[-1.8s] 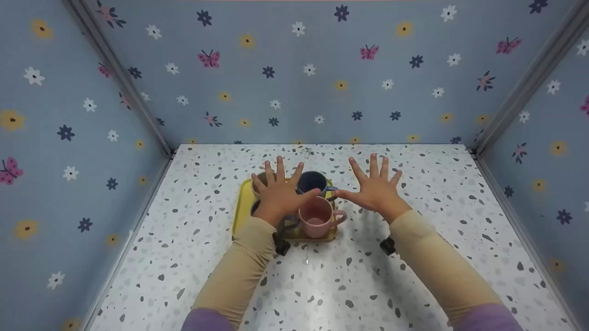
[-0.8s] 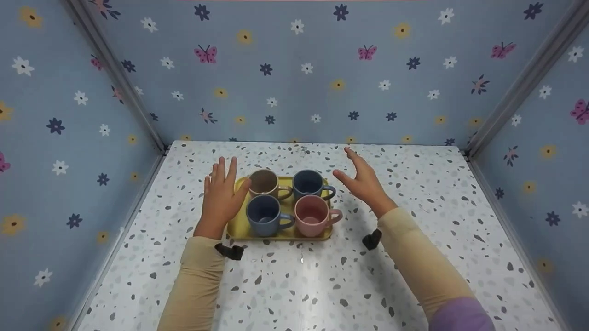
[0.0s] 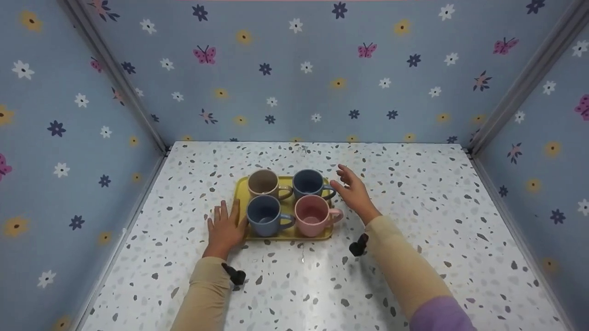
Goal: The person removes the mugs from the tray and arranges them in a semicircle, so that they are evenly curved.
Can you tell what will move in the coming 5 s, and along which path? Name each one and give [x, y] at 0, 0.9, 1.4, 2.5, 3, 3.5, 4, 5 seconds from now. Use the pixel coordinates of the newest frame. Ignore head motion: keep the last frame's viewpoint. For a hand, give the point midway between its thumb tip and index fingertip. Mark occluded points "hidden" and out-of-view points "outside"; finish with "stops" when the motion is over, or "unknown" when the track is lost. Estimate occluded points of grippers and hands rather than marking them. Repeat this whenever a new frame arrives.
dark blue mug: [308, 185] [308, 184] [314, 180] [353, 182] [365, 183] [382, 180] stops
right hand: [328, 169] [320, 182] [326, 177] [365, 177] [377, 177] [395, 173] [397, 172] [372, 151]

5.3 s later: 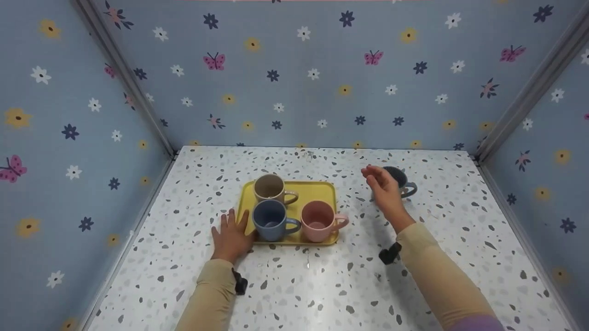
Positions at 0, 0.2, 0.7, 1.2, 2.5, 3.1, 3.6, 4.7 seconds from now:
pink mug: [318, 222] [318, 222] [318, 222] [318, 221] [342, 208] [364, 210] [381, 212] [405, 211]
right hand: [360, 168] [351, 179] [335, 202] [328, 211] [354, 201] [376, 204] [392, 207] [417, 207]

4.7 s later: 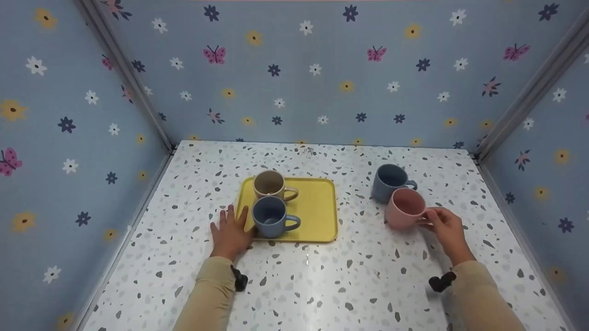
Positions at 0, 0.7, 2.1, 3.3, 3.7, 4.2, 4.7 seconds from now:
pink mug: [405, 209] [414, 205] [417, 201] stops
right hand: [417, 205] [425, 201] [429, 196] [399, 161] [369, 163] [335, 172] [310, 185]

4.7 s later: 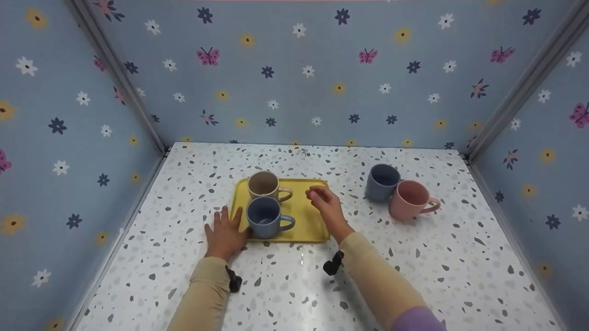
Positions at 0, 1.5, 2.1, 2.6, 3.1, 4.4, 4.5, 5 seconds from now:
blue mug: [263, 217] [263, 218] [277, 210] [304, 206] [334, 208] [398, 223] [401, 223] [412, 228]
right hand: [304, 185] [276, 213] [290, 205] [316, 201] [346, 204] [409, 219] [413, 220] [424, 225]

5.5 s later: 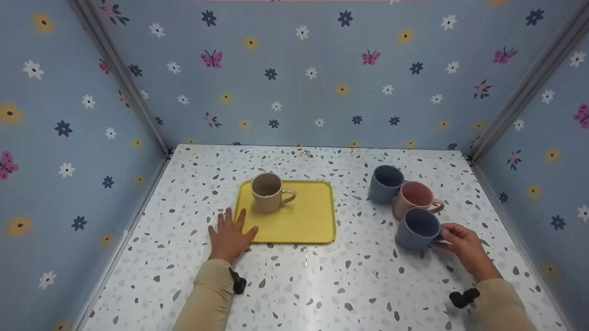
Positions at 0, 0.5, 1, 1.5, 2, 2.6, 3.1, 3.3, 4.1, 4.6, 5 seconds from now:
beige mug: [267, 192] [267, 192] [267, 192] [267, 192] [267, 192] [267, 192] [267, 192] [267, 193] [284, 196] [315, 184] [331, 183]
right hand: [430, 225] [437, 195] [401, 167] [353, 158] [314, 168] [292, 178] [282, 187] [282, 190] [301, 187] [330, 181] [344, 182]

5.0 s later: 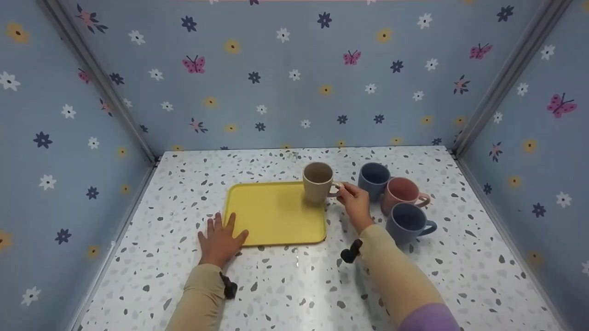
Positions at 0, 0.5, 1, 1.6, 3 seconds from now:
beige mug: [318, 182] [332, 181] [337, 183] [340, 184] [344, 184]
right hand: [332, 181] [345, 184] [349, 186] [353, 186] [358, 187]

